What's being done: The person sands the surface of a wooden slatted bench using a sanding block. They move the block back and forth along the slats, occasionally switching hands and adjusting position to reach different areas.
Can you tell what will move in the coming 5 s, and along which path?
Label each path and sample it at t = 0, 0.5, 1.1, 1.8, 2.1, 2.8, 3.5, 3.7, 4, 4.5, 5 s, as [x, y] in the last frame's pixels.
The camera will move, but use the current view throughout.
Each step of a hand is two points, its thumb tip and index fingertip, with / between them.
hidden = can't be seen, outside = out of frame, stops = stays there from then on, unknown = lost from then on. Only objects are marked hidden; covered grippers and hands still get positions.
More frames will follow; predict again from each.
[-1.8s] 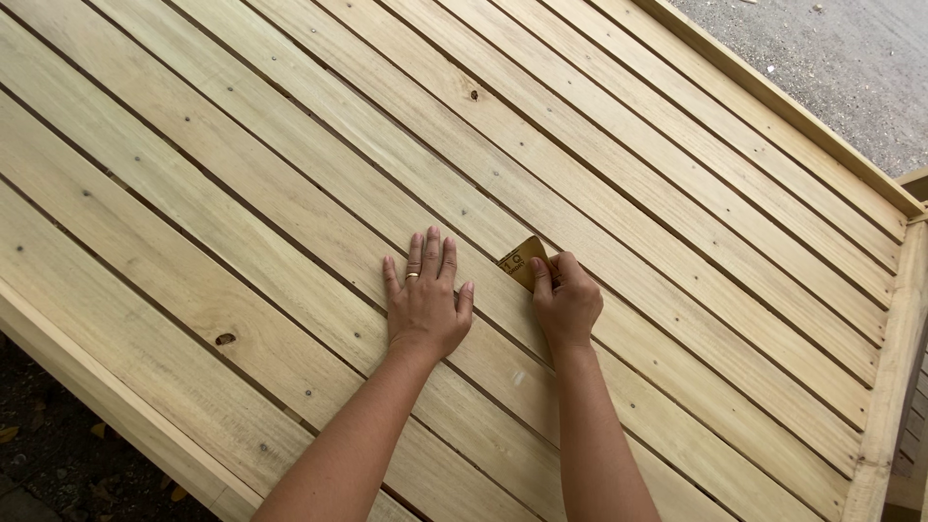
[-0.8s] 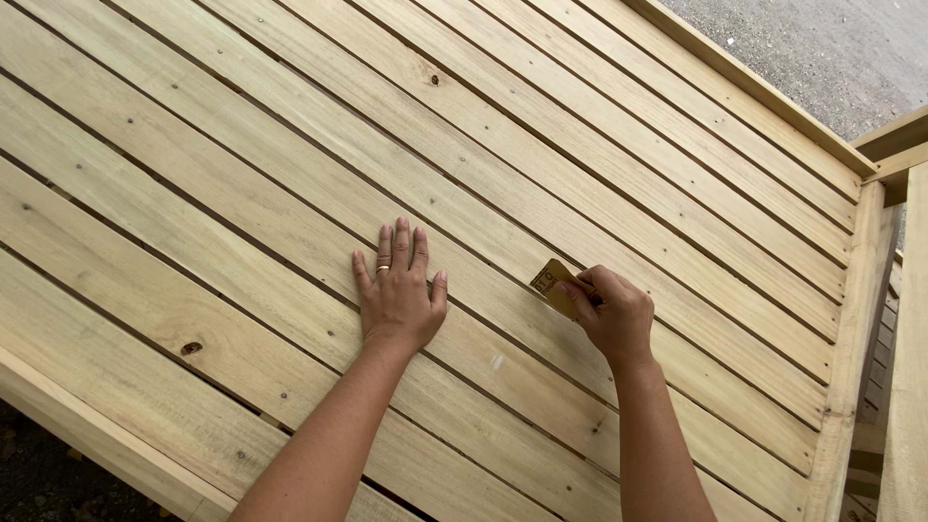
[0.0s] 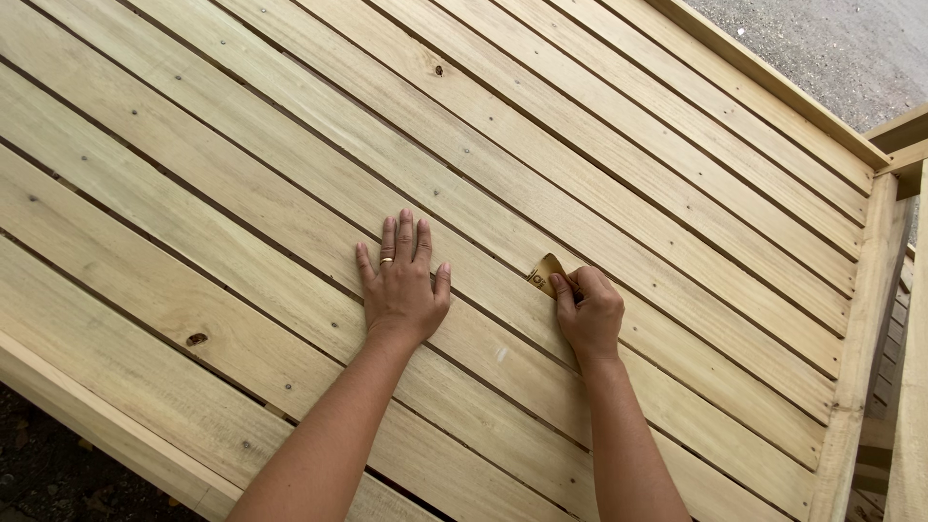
tan and black sandpaper piece: [550, 277] [549, 277] [547, 285] [688, 303] [575, 313] [593, 346] [566, 354] [614, 354] [596, 398] [604, 376] [632, 342]
right hand: [549, 276]/[565, 291] [554, 275]/[567, 289] [553, 288]/[565, 301] [705, 281]/[690, 297] [568, 318]/[594, 303] [599, 363]/[597, 346] [567, 382]/[573, 361] [590, 350]/[598, 329] [585, 395]/[591, 374] [617, 400]/[612, 390] [651, 342]/[644, 342]

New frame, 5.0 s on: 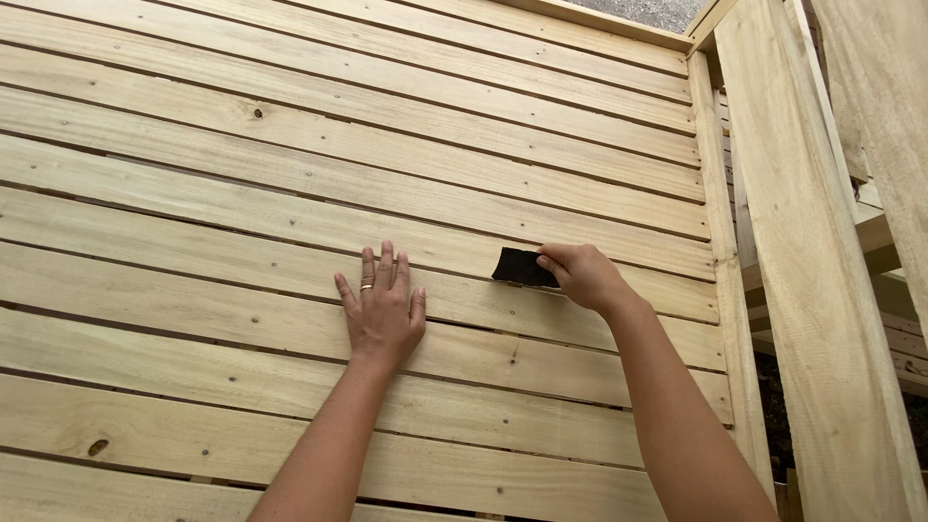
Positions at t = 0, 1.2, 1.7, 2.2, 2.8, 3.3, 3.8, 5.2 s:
tan and black sandpaper piece: [526, 268] [516, 282] [503, 287] [555, 304] [532, 277] [542, 312] [486, 301] [491, 324]
left hand: [420, 288]/[402, 250] [473, 311]/[470, 271] [473, 309]/[471, 270] [411, 313]/[402, 274] [375, 326]/[366, 286] [379, 320]/[369, 282] stops
right hand: [538, 260]/[538, 264] [526, 288]/[514, 280] [535, 288]/[511, 284] [566, 314]/[553, 306] [507, 284]/[515, 256] [496, 332]/[505, 304] [467, 331]/[475, 303] [462, 330]/[477, 300]

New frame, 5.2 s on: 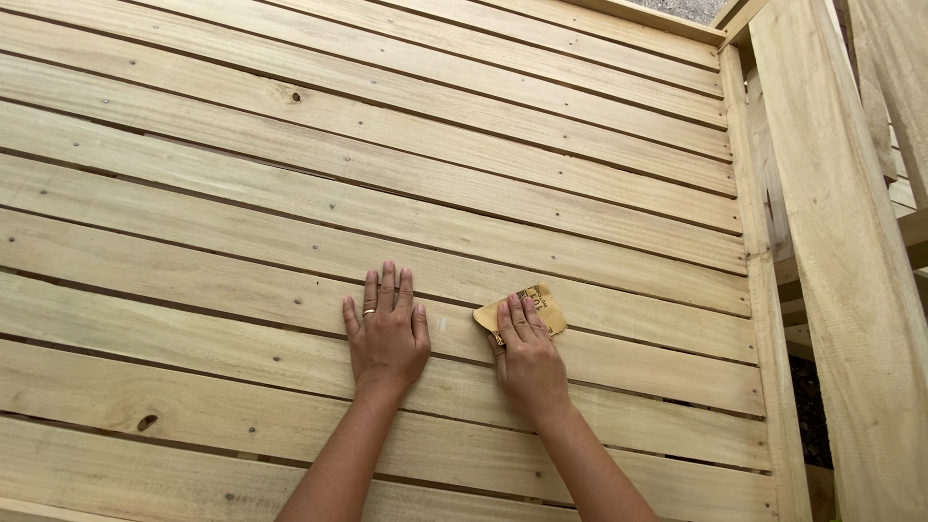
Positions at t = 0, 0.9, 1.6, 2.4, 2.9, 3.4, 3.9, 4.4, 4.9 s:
tan and black sandpaper piece: [519, 315] [531, 344] [494, 277] [474, 369] [486, 371] [492, 363] [486, 353] [478, 352] [401, 340]
left hand: [417, 308]/[403, 270] [419, 309]/[400, 271] [418, 305]/[402, 266] [365, 338]/[347, 293] [367, 334]/[348, 288] [370, 335]/[351, 288] [369, 334]/[351, 288] [369, 330]/[351, 285] [242, 379]/[201, 338]
right hand: [491, 320]/[505, 291] [511, 362]/[515, 327] [467, 294]/[479, 263] [454, 393]/[451, 350] [470, 400]/[463, 357] [471, 394]/[468, 354] [477, 380]/[460, 340] [457, 374]/[455, 335] [388, 380]/[370, 332]

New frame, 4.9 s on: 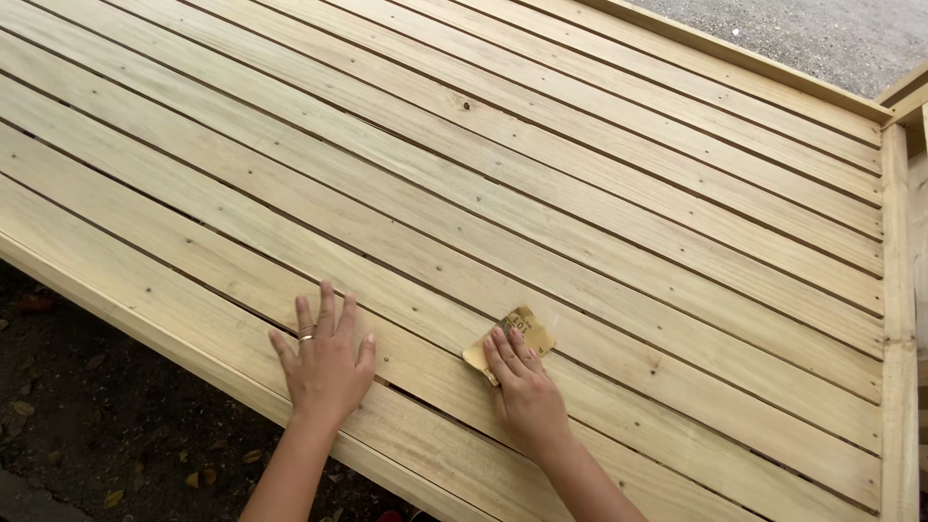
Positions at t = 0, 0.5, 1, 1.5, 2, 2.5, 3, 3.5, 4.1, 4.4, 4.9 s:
tan and black sandpaper piece: [509, 344] [403, 303] [346, 280] [299, 265] [368, 318] [441, 359] [364, 304] [336, 320] [362, 350] [469, 415] [493, 434]
left hand: [370, 340]/[347, 296] [292, 349]/[248, 317] [321, 336]/[284, 296] [291, 321]/[266, 284] [290, 307]/[255, 276] [276, 294]/[229, 264] [283, 314]/[225, 286] [282, 315]/[234, 292] [283, 319]/[243, 297] [293, 321]/[250, 300] [371, 351]/[330, 314]
right hand: [489, 377]/[484, 329] [398, 342]/[377, 298] [329, 317]/[325, 277] [273, 297]/[267, 258] [366, 353]/[341, 319] [438, 391]/[409, 352] [355, 339]/[341, 304] [346, 380]/[318, 359] [376, 404]/[346, 387] [474, 466]/[439, 439] [493, 486]/[457, 452]

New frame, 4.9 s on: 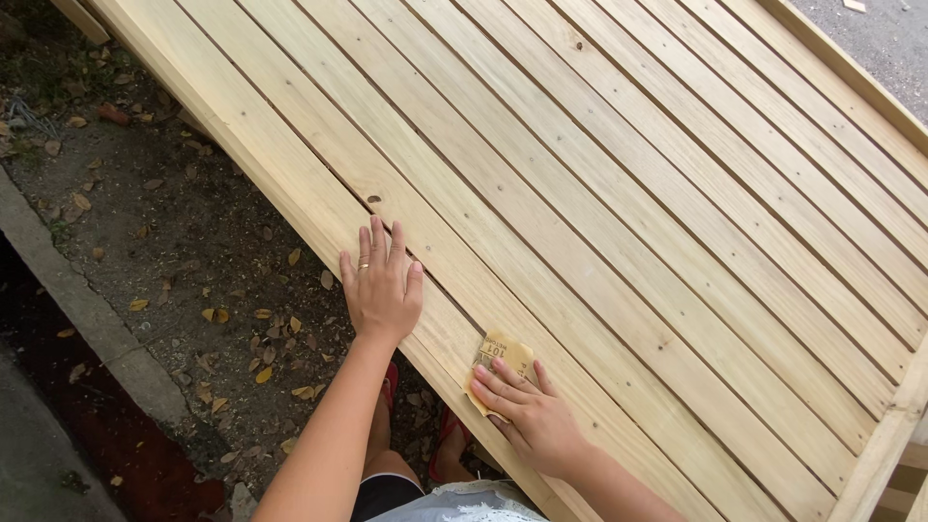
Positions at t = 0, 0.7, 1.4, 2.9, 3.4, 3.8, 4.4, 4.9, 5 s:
tan and black sandpaper piece: [500, 371] [556, 436] [553, 444] [592, 492] [617, 458] [616, 403] [627, 344] [621, 350] [619, 346]
left hand: [419, 260]/[393, 213] [418, 275]/[402, 232] [524, 381]/[531, 332] [562, 441]/[571, 392] [540, 397]/[543, 347] [501, 379]/[505, 330] [512, 378]/[518, 328] [537, 324]/[540, 276] [533, 327]/[536, 280]
right hand: [486, 414]/[463, 374] [535, 479]/[516, 437] [518, 466]/[521, 433] outside/[591, 492] [584, 468]/[590, 438] [574, 402]/[591, 379] [589, 357]/[606, 334] [587, 362]/[598, 339] [581, 364]/[593, 340]

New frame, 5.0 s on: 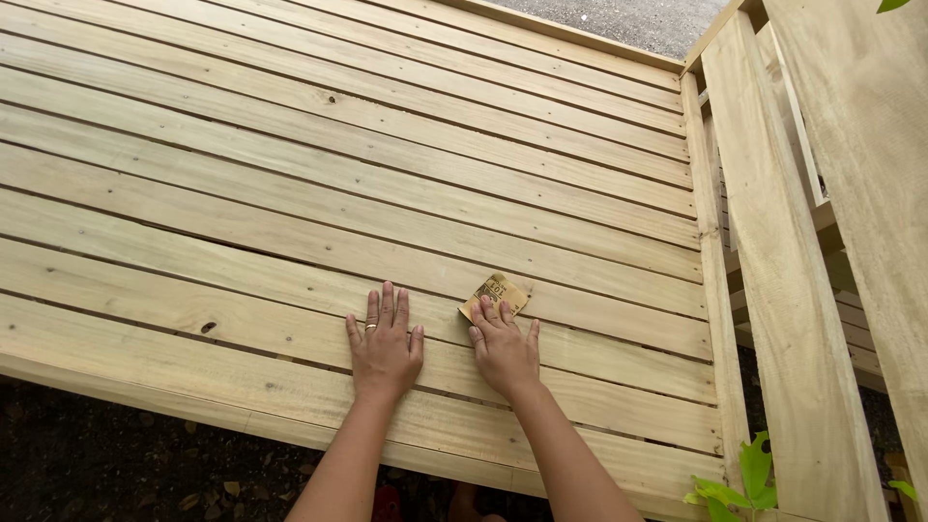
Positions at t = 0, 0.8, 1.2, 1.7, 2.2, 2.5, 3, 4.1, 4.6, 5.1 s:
tan and black sandpaper piece: [494, 300] [509, 363] [493, 378] [479, 371] [475, 322] [468, 302] [440, 316] [457, 325] [479, 347] [466, 359]
left hand: [419, 329]/[400, 290] [419, 332]/[402, 292] [417, 332]/[401, 293] [403, 319]/[390, 289] stops
right hand: [475, 332]/[475, 308] [491, 390]/[486, 360] [477, 414]/[472, 380] [466, 407]/[458, 374] [495, 333]/[486, 338] [498, 289]/[479, 295] [469, 307]/[459, 312] [479, 341]/[488, 341] [461, 380]/[467, 340] [452, 394]/[448, 355]

